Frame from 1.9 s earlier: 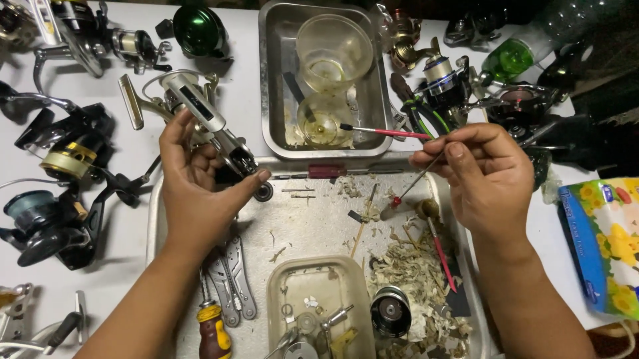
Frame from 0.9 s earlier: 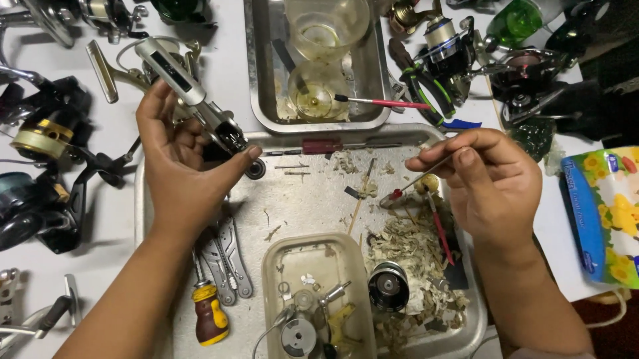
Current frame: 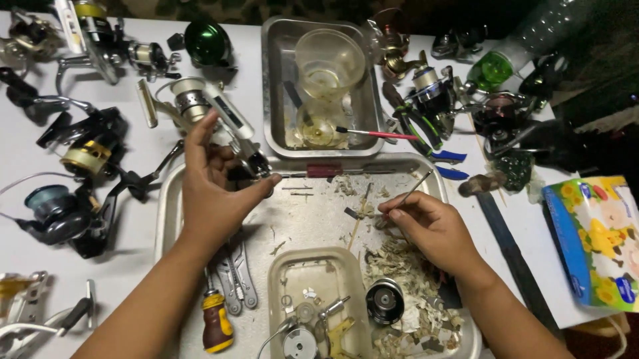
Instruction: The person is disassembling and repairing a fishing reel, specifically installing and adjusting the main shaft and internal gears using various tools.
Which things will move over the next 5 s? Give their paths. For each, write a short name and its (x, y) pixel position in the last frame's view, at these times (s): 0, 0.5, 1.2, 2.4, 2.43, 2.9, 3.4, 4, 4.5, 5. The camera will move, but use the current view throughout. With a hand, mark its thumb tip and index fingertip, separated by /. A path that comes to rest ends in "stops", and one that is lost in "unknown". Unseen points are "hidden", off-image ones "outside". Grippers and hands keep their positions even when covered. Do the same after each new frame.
silver fishing reel body: (243, 148) (293, 181) (298, 188) (294, 192) (295, 193) (295, 192) (294, 192) (291, 190) stops
long thin screwdriver with red and clear handle: (407, 194) (406, 199) (391, 198) (365, 198) (368, 197) (364, 184) (350, 188) (343, 185) (355, 181) (359, 185)
left hand: (279, 180)/(216, 113) (303, 217)/(281, 141) (302, 221)/(295, 148) (301, 225)/(289, 145) (302, 225)/(290, 145) (301, 223)/(289, 144) (302, 224)/(288, 143) (299, 220)/(285, 142) stops
right hand: (394, 212)/(385, 209) (424, 213)/(414, 201) (428, 201)/(395, 192) (402, 229)/(357, 191) (407, 225)/(360, 191) (395, 191)/(370, 161) (379, 202)/(344, 193) (352, 192)/(349, 165) (386, 188)/(358, 177) (375, 197)/(362, 164)

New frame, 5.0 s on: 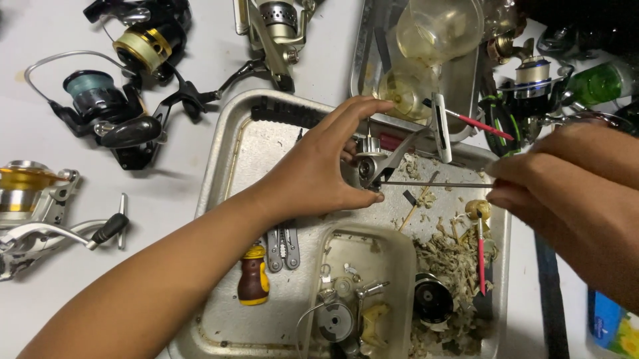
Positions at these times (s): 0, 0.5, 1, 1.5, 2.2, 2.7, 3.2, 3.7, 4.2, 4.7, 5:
left hand: (379, 200)/(393, 107) (379, 202)/(393, 107) (380, 204)/(393, 107) (378, 204)/(392, 109) (378, 208)/(393, 113) (377, 212)/(392, 115) stops
right hand: (496, 206)/(489, 163) (488, 197)/(488, 159) (520, 189)/(502, 162) (509, 199)/(497, 168) (502, 201)/(501, 169) (507, 200)/(493, 164) (524, 199)/(495, 177) (507, 202)/(496, 169) (501, 212)/(485, 171) (497, 214)/(500, 184) (508, 214)/(492, 173)

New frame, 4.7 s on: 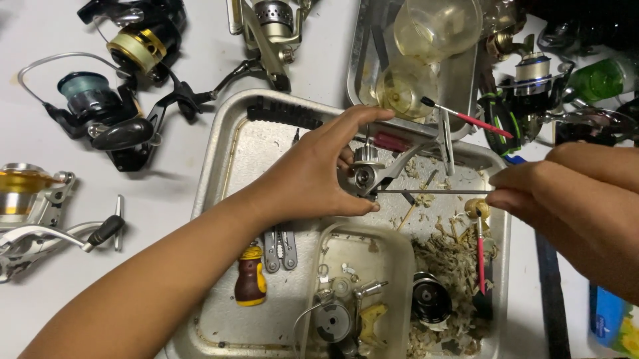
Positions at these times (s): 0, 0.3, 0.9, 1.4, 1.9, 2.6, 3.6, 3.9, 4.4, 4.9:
silver fishing reel body: (378, 173) (380, 170) (378, 172) (378, 166) (385, 165) (395, 155) (383, 144) (373, 139) (373, 144) (373, 147)
long thin screwdriver with red and clear handle: (477, 191) (478, 187) (476, 197) (485, 193) (606, 163) (516, 97) (544, 94) (525, 167) (480, 209) (463, 206)
left hand: (373, 213)/(391, 114) (376, 213)/(390, 114) (373, 212)/(393, 116) (371, 209)/(394, 139) (378, 211)/(395, 146) (382, 185)/(381, 86) (349, 167)/(383, 114) (357, 144)/(380, 109) (353, 158)/(377, 116) (357, 155)/(380, 118)
right hand: (495, 213)/(498, 182) (506, 213)/(490, 171) (493, 213)/(492, 185) (519, 214)/(501, 183) (597, 175)/(595, 161) (455, 140)/(489, 127) (502, 114)/(514, 98) (558, 217)/(561, 161) (528, 253)/(494, 201) (497, 253)/(478, 191)

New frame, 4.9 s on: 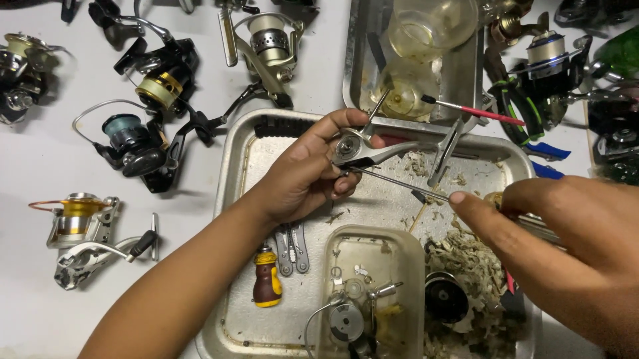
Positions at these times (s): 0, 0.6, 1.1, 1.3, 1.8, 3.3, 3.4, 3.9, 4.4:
silver fishing reel body: (363, 151) (364, 148) (362, 145) (361, 145) (360, 145) (375, 154) (385, 171) (399, 170) (406, 163)
long thin screwdriver with red and clear handle: (449, 199) (439, 201) (434, 190) (434, 186) (435, 183) (439, 227) stops
left hand: (348, 160)/(367, 122) (340, 174)/(366, 120) (342, 173)/(361, 115) (341, 173)/(361, 116) (340, 173)/(361, 116) (358, 156)/(354, 110) (366, 170)/(365, 125) (364, 167)/(372, 123) (379, 194)/(386, 127)
right hand: (491, 245)/(456, 184) (496, 233)/(448, 201) (504, 238)/(444, 182) (502, 209)/(447, 187) (473, 212)/(448, 182) (497, 222)/(500, 167) (473, 181)/(474, 127) (445, 160)/(436, 137) (451, 153)/(441, 135)

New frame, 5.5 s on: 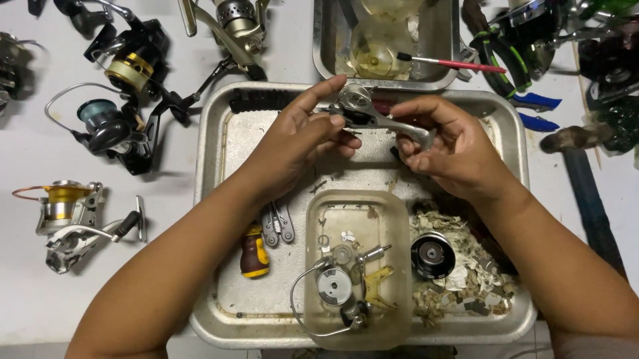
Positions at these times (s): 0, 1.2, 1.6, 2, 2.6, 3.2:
silver fishing reel body: (371, 112) (362, 110) (352, 137) (303, 146) (294, 149) (290, 176)
left hand: (338, 122)/(343, 83) (323, 107)/(322, 49) (252, 55)/(256, 10) (171, 53)/(182, 30) (157, 56)/(155, 9) (211, 42)/outside
right hand: (411, 165)/(399, 112) (386, 105)/(386, 27) (376, 149)/(341, 102) (303, 165)/(273, 143) (239, 202)/(225, 186) (331, 121)/(343, 128)

